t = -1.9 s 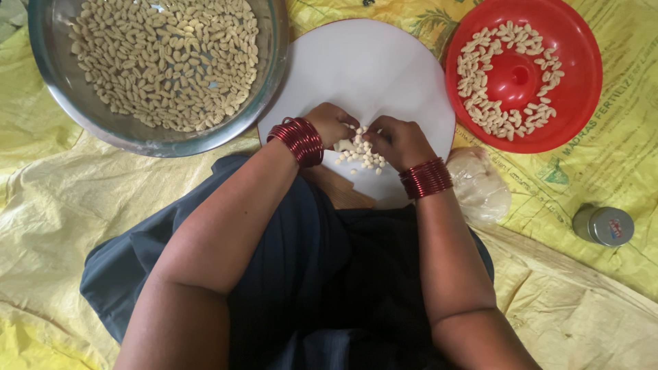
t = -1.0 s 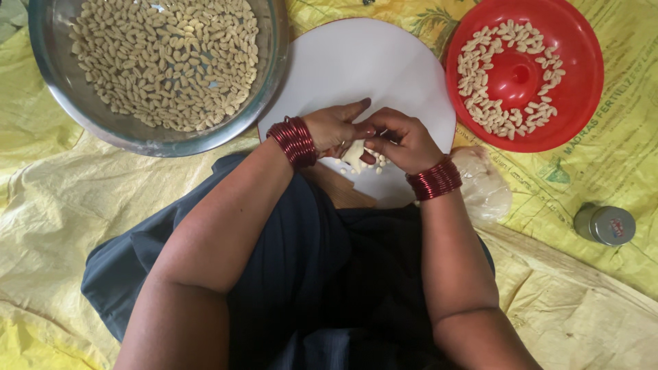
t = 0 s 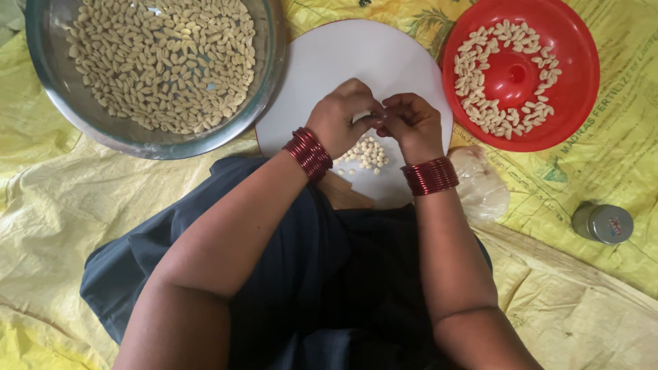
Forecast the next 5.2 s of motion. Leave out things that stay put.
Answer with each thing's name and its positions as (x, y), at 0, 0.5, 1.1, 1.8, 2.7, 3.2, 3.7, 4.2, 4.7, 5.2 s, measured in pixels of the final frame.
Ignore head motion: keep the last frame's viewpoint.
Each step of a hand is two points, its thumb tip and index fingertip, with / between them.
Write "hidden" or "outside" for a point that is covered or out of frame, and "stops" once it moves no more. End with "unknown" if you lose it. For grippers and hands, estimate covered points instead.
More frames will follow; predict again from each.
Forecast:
small dough piece: (378, 114) (386, 112) (383, 104) (374, 121) (383, 113) (373, 122) (364, 131) hidden hidden hidden
left hand: (373, 122)/(378, 113) (369, 113)/(385, 102) (380, 110)/(386, 113) (367, 119)/(368, 130) (361, 120)/(370, 110) (354, 127)/(361, 118) (353, 134)/(360, 132) (356, 106)/(356, 118) (357, 106)/(356, 119) (368, 108)/(363, 130)
right hand: (386, 115)/(387, 105) (390, 116)/(393, 102) (386, 111)/(389, 108) (372, 127)/(388, 93) (389, 115)/(396, 95) (376, 132)/(373, 124) (372, 139)/(369, 132) (361, 133)/(360, 129) (359, 128)/(367, 122) (368, 124)/(372, 119)

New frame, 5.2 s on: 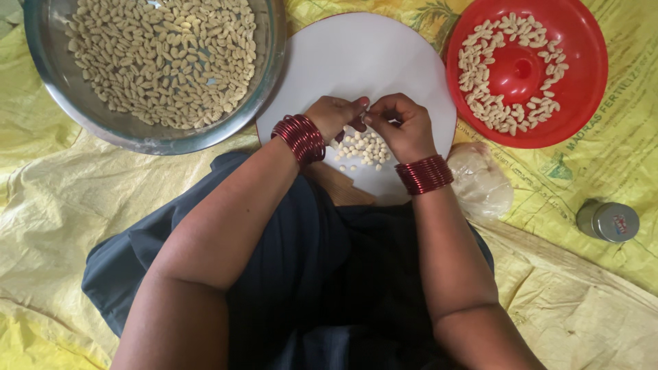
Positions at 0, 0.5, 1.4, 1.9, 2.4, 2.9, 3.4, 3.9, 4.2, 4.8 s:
lump of pale dough: hidden (351, 106) (351, 103) (352, 120) (352, 135) (359, 135) hidden hidden hidden (359, 123)
small dough piece: (365, 113) (370, 109) (379, 102) (383, 109) hidden hidden hidden hidden hidden hidden
small dough piece: hidden hidden hidden hidden hidden hidden (400, 101) (401, 96) (402, 98) (429, 88)
left hand: (368, 100)/(363, 123) (372, 113)/(374, 98) (375, 104)/(376, 104) (382, 102)/(376, 121) (358, 84)/(365, 99) (374, 92)/(377, 110) (368, 90)/(367, 109) (373, 119)/(367, 127) (373, 121)/(365, 131) (374, 130)/(387, 69)
right hand: (368, 117)/(372, 112) (379, 109)/(375, 111) (387, 110)/(381, 94) (378, 115)/(373, 103) (361, 129)/(358, 126) (415, 89)/(411, 89) (393, 104)/(397, 96) (407, 89)/(389, 92) (400, 103)/(402, 87) (445, 79)/(424, 85)

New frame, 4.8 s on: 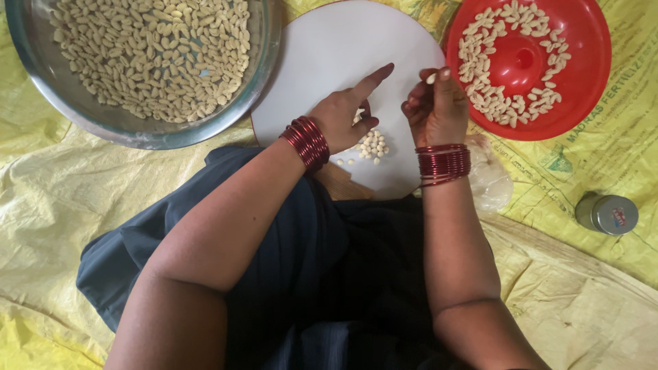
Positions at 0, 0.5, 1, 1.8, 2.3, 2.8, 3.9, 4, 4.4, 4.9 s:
small dough piece: hidden hidden hidden hidden hidden (381, 97) (379, 102) (378, 103) (376, 101) (375, 111)
left hand: (374, 122)/(389, 59) (371, 123)/(379, 68) (372, 125)/(378, 71) (355, 132)/(361, 76) (360, 136)/(365, 69) (362, 120)/(367, 87) (374, 100)/(377, 105) (375, 98)/(378, 105) (371, 98)/(370, 104) (366, 114)/(362, 111)
right hand: (448, 69)/(426, 75) (432, 78)/(429, 68) (418, 86)/(430, 68) (366, 134)/(368, 131) (369, 113)/(367, 110) (388, 96)/(388, 91) (374, 110)/(382, 91) (373, 112)/(377, 83) (369, 106)/(383, 80) (371, 115)/(380, 103)

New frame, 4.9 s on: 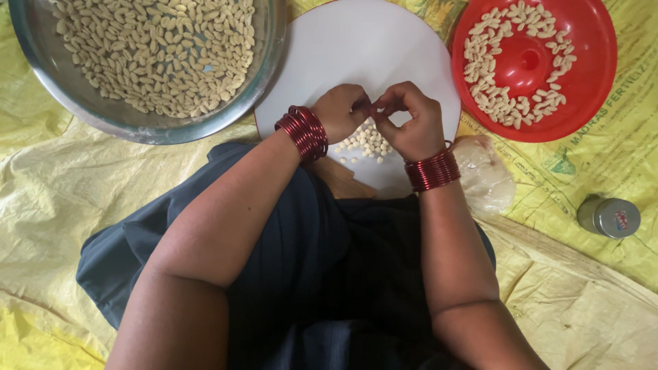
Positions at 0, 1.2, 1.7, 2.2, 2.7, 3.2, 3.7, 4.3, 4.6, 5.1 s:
small dough piece: hidden hidden hidden (367, 107) (372, 103) (378, 98) (384, 98) (390, 99) (387, 105) (379, 105)
left hand: (369, 112)/(364, 110) (365, 95)/(362, 109) (362, 86)/(356, 97) (362, 87)/(355, 98) (377, 117)/(377, 105) (374, 106)/(377, 90) (381, 104)/(374, 94) (381, 100)/(382, 107) (382, 105)/(378, 117) (370, 102)/(367, 111)
right hand: (374, 113)/(383, 101) (363, 140)/(366, 129) (365, 125)/(363, 116) (366, 113)/(364, 111) (396, 94)/(402, 86) (397, 97)/(386, 98) (386, 104)/(387, 95) (381, 109)/(392, 88) (375, 114)/(380, 97) (373, 114)/(377, 105)

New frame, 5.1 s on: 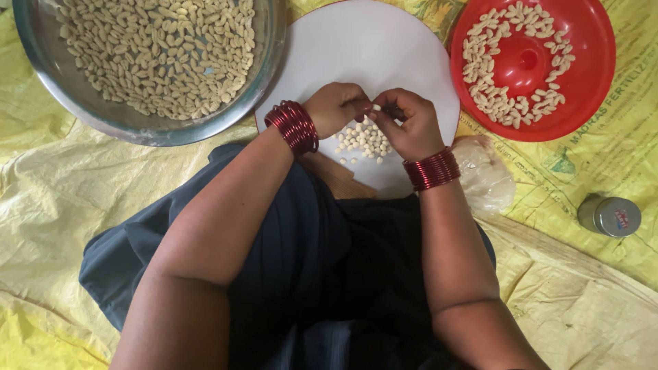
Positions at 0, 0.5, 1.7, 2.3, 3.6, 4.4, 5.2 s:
small dough piece: hidden hidden hidden (381, 103) (388, 91) (396, 95) hidden
left hand: (367, 104)/(365, 113) (363, 105)/(359, 115) (369, 80)/(373, 111) (377, 110)/(377, 99) (380, 96)/(388, 85) (387, 99)/(392, 99) (369, 75)/(360, 93)
right hand: (371, 115)/(374, 107) (383, 106)/(383, 107) (368, 113)/(373, 110) (393, 92)/(392, 91) (395, 95)/(397, 89) (391, 105)/(387, 77) (476, 103)/(461, 108)

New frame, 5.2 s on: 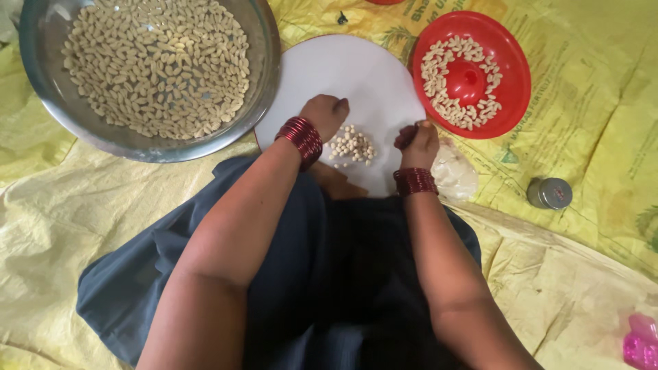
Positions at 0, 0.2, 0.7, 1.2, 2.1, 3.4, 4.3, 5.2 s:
left hand: (347, 102)/(339, 118) (347, 113)/(338, 116) (354, 127)/(343, 124) (342, 131)/(338, 133) (362, 93)/(356, 87) (360, 129)/(352, 143) (347, 119)/(350, 119) (338, 122)/(347, 124)
right hand: (426, 120)/(416, 125) (422, 125)/(411, 127) (393, 128)/(397, 129) (373, 135)/(370, 126) (360, 135)/(360, 131) (361, 137)/(363, 129) (412, 120)/(411, 113) (372, 130)/(372, 122)

